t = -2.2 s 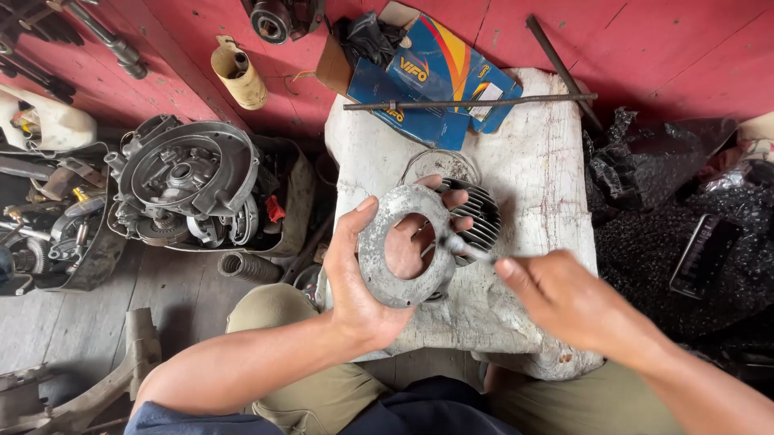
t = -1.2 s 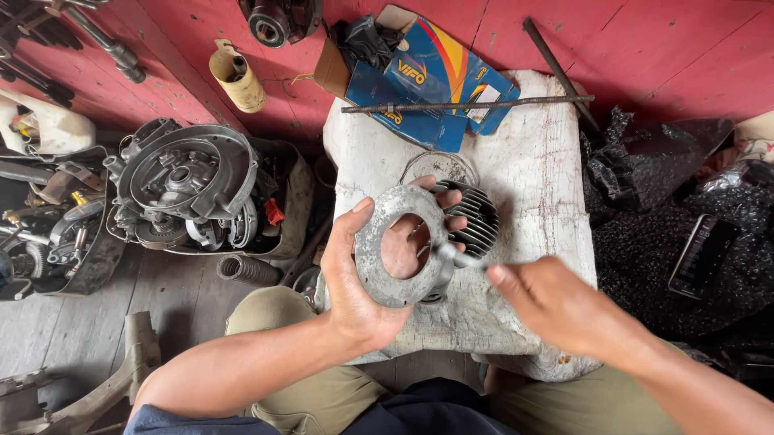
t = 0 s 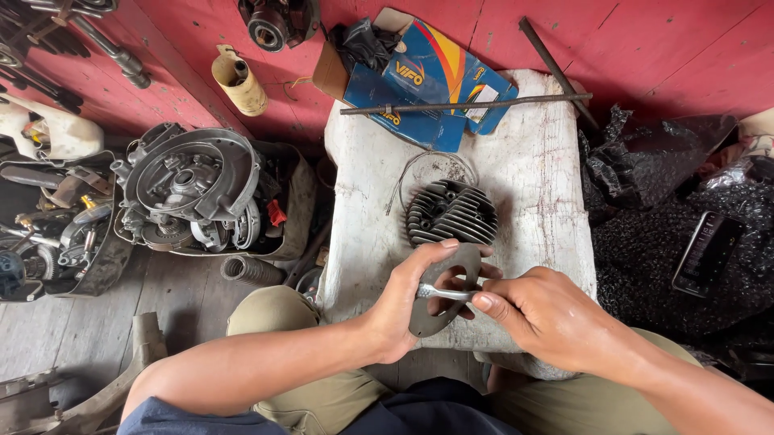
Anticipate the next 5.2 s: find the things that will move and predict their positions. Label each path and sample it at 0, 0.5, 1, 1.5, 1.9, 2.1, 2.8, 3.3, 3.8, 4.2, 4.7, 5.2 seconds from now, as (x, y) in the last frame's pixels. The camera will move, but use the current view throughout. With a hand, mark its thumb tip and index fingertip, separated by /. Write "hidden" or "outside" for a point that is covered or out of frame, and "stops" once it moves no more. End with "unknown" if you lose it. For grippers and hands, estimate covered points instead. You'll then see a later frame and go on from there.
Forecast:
flat grey metal ring plate: (445, 290) (443, 290) (431, 275) (412, 253) (389, 240) (388, 239) (431, 275) (402, 254) (396, 248) (435, 281) (432, 277) (425, 275)
toothbrush with dark bristles: (466, 296) (483, 273) (502, 242) (494, 241) (470, 276) (460, 295) (476, 269) (484, 250) (453, 300) (463, 293) (488, 249) (486, 251)
left hand: (453, 243)/(492, 256) (447, 234)/(497, 257) (432, 222)/(488, 247) (396, 207)/(452, 197) (358, 199)/(418, 176) (354, 200)/(415, 176) (420, 230)/(472, 226) (377, 210)/(438, 193) (369, 211)/(427, 186) (431, 236)/(475, 238) (422, 229)/(475, 226) (413, 224)/(465, 223)
right hand: (476, 298)/(479, 320) (494, 278)/(521, 311) (512, 249)/(550, 287) (506, 251)/(548, 290) (478, 284)/(524, 316) (469, 302)/(514, 330) (488, 276)/(520, 307) (493, 259)/(533, 297) (463, 306)/(501, 334) (475, 297)/(492, 319) (500, 259)/(520, 290) (497, 262)/(484, 271)

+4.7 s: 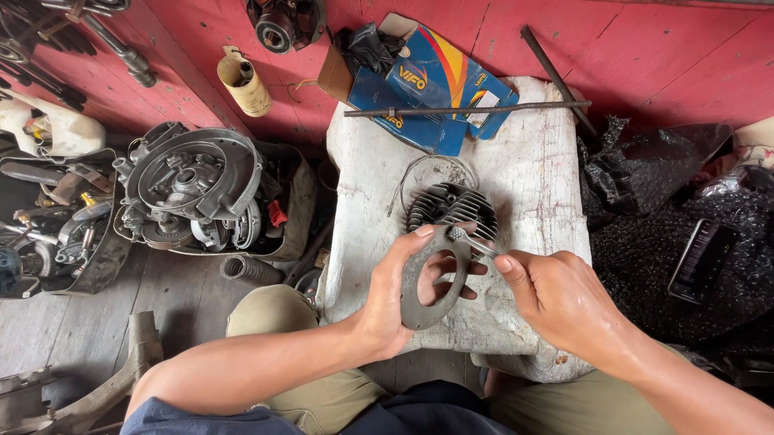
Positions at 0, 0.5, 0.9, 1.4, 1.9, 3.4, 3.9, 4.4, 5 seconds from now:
flat grey metal ring plate: (435, 277) (429, 274) (395, 244) (439, 285) (430, 274) (427, 279) (398, 256) (433, 287) (442, 296)
toothbrush with dark bristles: (490, 251) (488, 253) (470, 286) (473, 279) (496, 248) (487, 255) (460, 296) (475, 290) (473, 297)
left hand: (427, 229)/(478, 227) (418, 224)/(468, 225) (359, 205)/(422, 178) (430, 238)/(477, 235) (418, 227)/(467, 221) (412, 233)/(465, 223) (370, 228)/(427, 193) (419, 250)/(470, 230) (437, 252)/(486, 249)
right hand: (502, 261)/(521, 292) (499, 264)/(486, 273) (479, 296)/(517, 324) (486, 287)/(496, 307) (507, 259)/(542, 297) (498, 265)/(537, 303) (470, 301)/(511, 332) (484, 293)/(519, 325) (480, 301)/(499, 334)

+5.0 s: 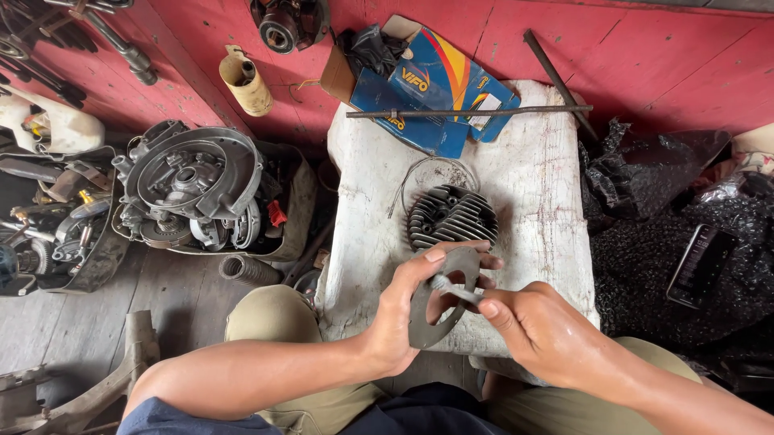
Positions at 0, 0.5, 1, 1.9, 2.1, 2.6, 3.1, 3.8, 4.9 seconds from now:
flat grey metal ring plate: (444, 297) (419, 267) (444, 296) (441, 286) (439, 286) (436, 285) (409, 264) (441, 294) (435, 291)
toothbrush with dark bristles: (474, 298) (458, 317) (459, 321) (500, 264) (500, 261) (497, 266) (478, 286) (467, 305) (468, 307)
left hand: (440, 253)/(489, 251) (397, 223)/(457, 211) (444, 248)/(490, 254) (437, 241)/(491, 240) (431, 238)/(484, 236) (424, 235)/(480, 236) (383, 226)/(446, 202) (432, 249)/(478, 247) (424, 247)/(471, 239)
right hand: (481, 303)/(499, 337) (468, 320)/(500, 341) (470, 323)/(496, 334) (512, 275)/(521, 288) (513, 273)/(531, 296) (510, 278)/(528, 307) (489, 293)/(526, 325) (477, 311)/(498, 332) (474, 313)/(507, 343)

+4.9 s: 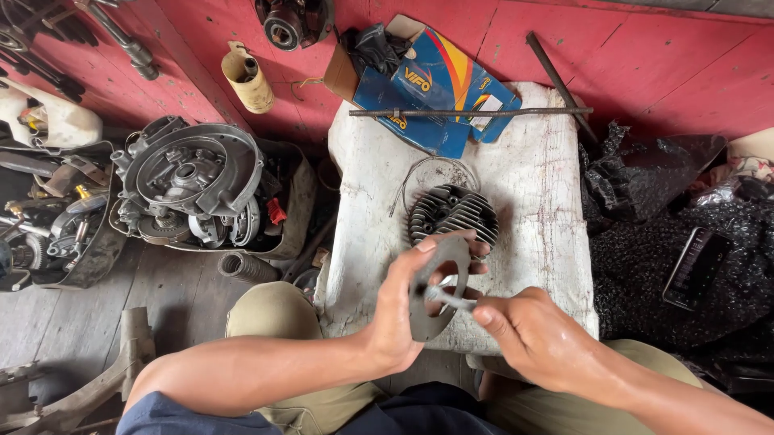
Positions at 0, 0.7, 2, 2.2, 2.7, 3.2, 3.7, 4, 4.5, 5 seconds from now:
flat grey metal ring plate: (439, 289) (433, 276) (442, 297) (434, 285) (416, 266) (443, 296) (431, 280) (414, 263) (425, 275) (446, 299)
toothbrush with dark bristles: (469, 306) (457, 327) (466, 304) (458, 319) (465, 306) (477, 300) (455, 332) (463, 313) (491, 262) (481, 295)
left hand: (428, 245)/(474, 238) (421, 234)/(469, 226) (442, 248)/(479, 255) (429, 239)/(473, 240) (398, 217)/(454, 211) (436, 252)/(482, 249) (419, 236)/(471, 231) (391, 219)/(450, 206) (406, 237)/(464, 217) (444, 257)/(491, 253)
right hand: (476, 312)/(508, 342) (466, 331)/(500, 354) (474, 310)/(477, 331) (467, 324)/(499, 345) (472, 311)/(510, 333) (485, 304)/(513, 332) (463, 335)/(498, 355) (471, 317)/(504, 339) (501, 271)/(540, 303) (490, 301)/(501, 323)

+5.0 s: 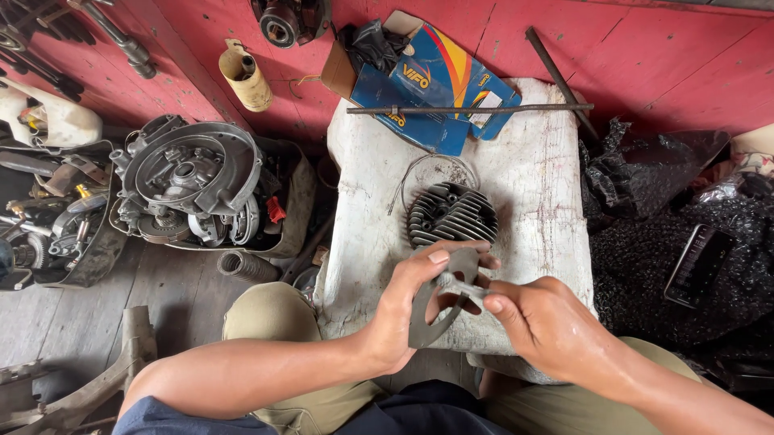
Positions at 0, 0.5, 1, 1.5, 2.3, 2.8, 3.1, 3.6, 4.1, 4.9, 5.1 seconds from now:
flat grey metal ring plate: (444, 297) (438, 289) (432, 286) (408, 265) (441, 301) (439, 297) (422, 271) (418, 265) (444, 299) stops
toothbrush with dark bristles: (480, 294) (493, 262) (490, 265) (467, 302) (485, 280) (458, 321) (458, 327) (488, 270) (477, 298) (478, 300) (495, 281)
left hand: (441, 255)/(489, 251) (432, 242)/(482, 241) (422, 236)/(472, 236) (385, 223)/(441, 205) (436, 253)/(482, 255) (437, 248)/(480, 256) (405, 223)/(462, 222) (398, 216)/(460, 211) (444, 245)/(490, 261) stops
right hand: (489, 299)/(500, 321) (507, 271)/(529, 303) (500, 275)/(533, 310) (475, 307)/(510, 337) (494, 289)/(531, 323) (467, 324)/(501, 350) (466, 329)/(500, 353) (499, 277)/(540, 308) (488, 305)/(501, 325) (488, 304)/(502, 324) (504, 286)/(519, 314)

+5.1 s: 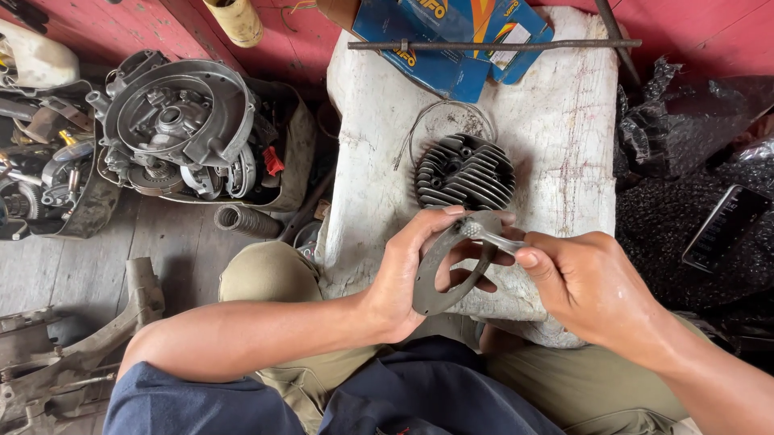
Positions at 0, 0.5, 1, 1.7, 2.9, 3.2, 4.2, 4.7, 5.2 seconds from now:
flat grey metal ring plate: (457, 263) (458, 259) (465, 256) (444, 234) (461, 245) (459, 251) (451, 252) (425, 224) (405, 207)
toothbrush with dark bristles: (512, 247) (517, 251) (514, 267) (515, 258) (514, 262) (494, 272) (484, 264) (469, 289) (481, 269)
left hand: (454, 210)/(510, 220) (457, 204)/(520, 221) (476, 210)/(528, 228) (433, 202)/(491, 173) (456, 225)/(506, 191) (458, 214)/(507, 201) (450, 201)/(496, 207) (385, 173)/(470, 161) (359, 159)/(446, 143)
right hand: (522, 253)/(535, 281) (528, 256)/(550, 277) (527, 272)/(543, 271) (526, 264)/(570, 291) (523, 267)/(571, 298) (502, 276)/(544, 307) (494, 270)/(527, 298) (474, 291)/(512, 321) (491, 271)/(528, 295)

